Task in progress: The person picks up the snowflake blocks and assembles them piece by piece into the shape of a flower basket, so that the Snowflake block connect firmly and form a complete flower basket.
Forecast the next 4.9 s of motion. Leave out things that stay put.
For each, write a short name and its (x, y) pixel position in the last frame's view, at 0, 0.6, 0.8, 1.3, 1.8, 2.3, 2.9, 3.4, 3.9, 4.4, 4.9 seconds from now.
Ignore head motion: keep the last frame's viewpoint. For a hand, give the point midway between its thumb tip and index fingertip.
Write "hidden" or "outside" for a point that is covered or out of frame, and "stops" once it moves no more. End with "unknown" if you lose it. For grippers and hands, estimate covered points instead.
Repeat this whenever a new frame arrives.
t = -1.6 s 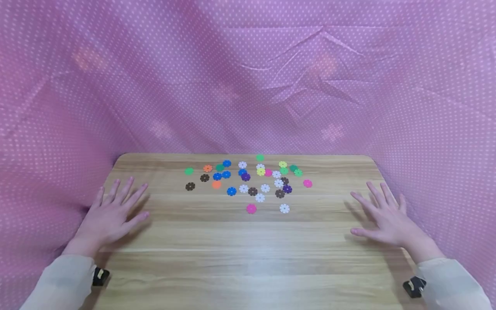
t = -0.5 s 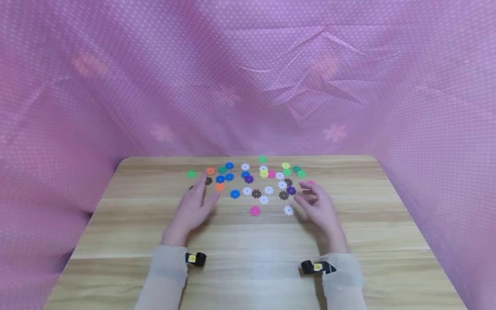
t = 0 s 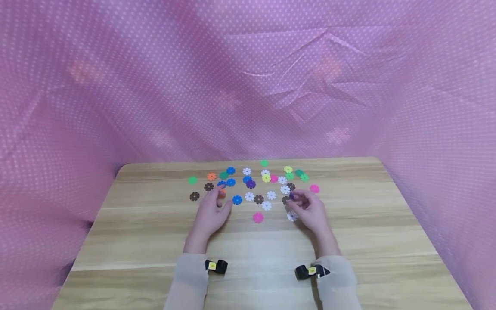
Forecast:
blue snowflake block: (237, 200) (237, 200) (237, 200) (237, 200) (237, 201) (238, 200) (251, 194) (256, 198) stops
brown snowflake block: (286, 201) (286, 201) (286, 201) (285, 200) (285, 201) (285, 200) (267, 196) stops
left hand: (224, 192) (231, 196) (232, 197) (232, 198) (234, 202) (234, 200) (246, 194) (250, 197) stops
right hand: (285, 199) (282, 198) (281, 199) (280, 199) (281, 201) (281, 199) (266, 193) stops

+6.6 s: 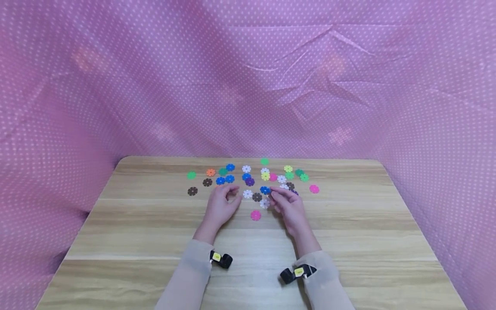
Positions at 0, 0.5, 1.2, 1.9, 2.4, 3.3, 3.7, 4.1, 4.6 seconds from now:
white snowflake block: (247, 195) (249, 199) (251, 196) (255, 198) (257, 200) (258, 201) (258, 199) (266, 195) (261, 194)
left hand: (238, 191) (245, 199) (247, 197) (252, 199) (253, 201) (254, 202) (254, 204) (255, 213) (252, 209)

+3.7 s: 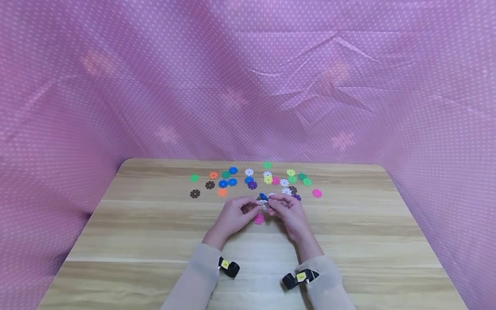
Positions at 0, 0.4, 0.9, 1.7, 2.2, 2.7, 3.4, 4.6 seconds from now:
blue snowflake block: (263, 197) (273, 193) (269, 193) (268, 196) (269, 196) (268, 195) (268, 197) (281, 193)
white snowflake block: (261, 202) (269, 198) (264, 197) (263, 198) (263, 197) (263, 196) (263, 199) (275, 192)
pink snowflake block: (259, 220) (258, 217) (256, 212) (260, 202) (261, 202) (261, 202) (262, 204) (272, 198)
right hand: (267, 200) (272, 196) (268, 198) (267, 201) (267, 201) (267, 202) (266, 201) (277, 193)

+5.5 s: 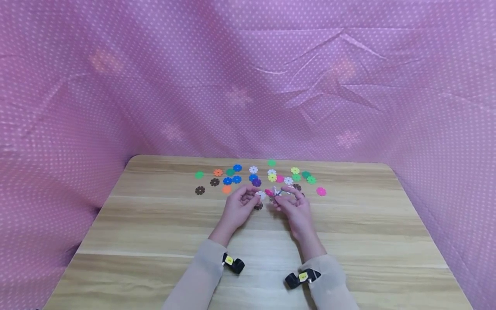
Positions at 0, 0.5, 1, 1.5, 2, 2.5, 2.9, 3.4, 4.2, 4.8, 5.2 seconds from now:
white snowflake block: (260, 195) (264, 200) (265, 201) (262, 198) (270, 190) (269, 191) (270, 192) (266, 194) (266, 197) (266, 196) (270, 191)
brown snowflake block: (259, 206) (259, 206) (259, 206) (259, 206) (259, 206) (257, 204) (256, 194) (261, 197) (263, 201) (262, 200) (264, 194)
left hand: (256, 194) (260, 201) (260, 202) (258, 196) (255, 197) (255, 203) (251, 195) (255, 196) (257, 199) (254, 196) (228, 186)
right hand: (276, 192) (272, 194) (271, 196) (272, 194) (276, 196) (275, 197) stops

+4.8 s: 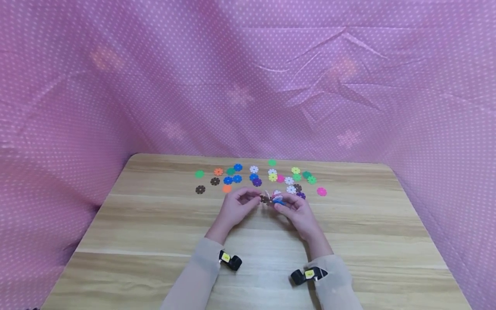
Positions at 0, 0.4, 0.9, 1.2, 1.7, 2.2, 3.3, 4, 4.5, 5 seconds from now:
pink snowflake block: (274, 197) (277, 193) (278, 193) (277, 192) (279, 189) (276, 190) (275, 191) (277, 195) (281, 193) (283, 192)
white snowflake block: (267, 195) (271, 191) (271, 190) (271, 190) (274, 187) (271, 187) (270, 190) (274, 191) (275, 189) (278, 187)
brown snowflake block: (263, 199) (265, 193) (265, 193) (265, 193) (268, 188) (265, 189) (264, 190) (267, 190) (269, 188) (272, 186)
orange snowflake block: (227, 189) (227, 189) (226, 190) (229, 191) (251, 189) (261, 192) (263, 195) (262, 194) (265, 192) (267, 190)
left hand: (256, 195) (229, 186) (226, 188) (229, 189) (248, 190) (256, 192) (258, 195) (241, 186) (199, 182) (199, 187)

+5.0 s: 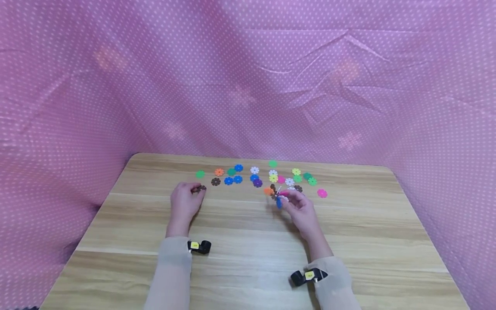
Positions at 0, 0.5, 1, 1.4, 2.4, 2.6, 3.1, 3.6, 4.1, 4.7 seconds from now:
blue snowflake block: (279, 202) (278, 202) (277, 203) (275, 202) (271, 201) (267, 202) (265, 206) (267, 205) stops
white snowflake block: (284, 199) (283, 198) (282, 200) (281, 200) (276, 198) (273, 201) (272, 207) (274, 206) stops
pink snowflake block: (284, 194) (283, 192) (282, 194) (281, 194) (278, 193) (276, 197) (276, 201) (278, 201) stops
brown snowflake block: (201, 188) (221, 183) (259, 193) (265, 197) (263, 195) (260, 192) (260, 195) stops
brown snowflake block: (215, 182) (215, 182) (215, 182) (215, 182) (215, 182) (215, 182) (215, 182) (215, 182) (217, 183) (234, 189)
left hand: (200, 187) (220, 184) (254, 193) (259, 196) (258, 193) (255, 192) (253, 192) (217, 182) (215, 182) (230, 191)

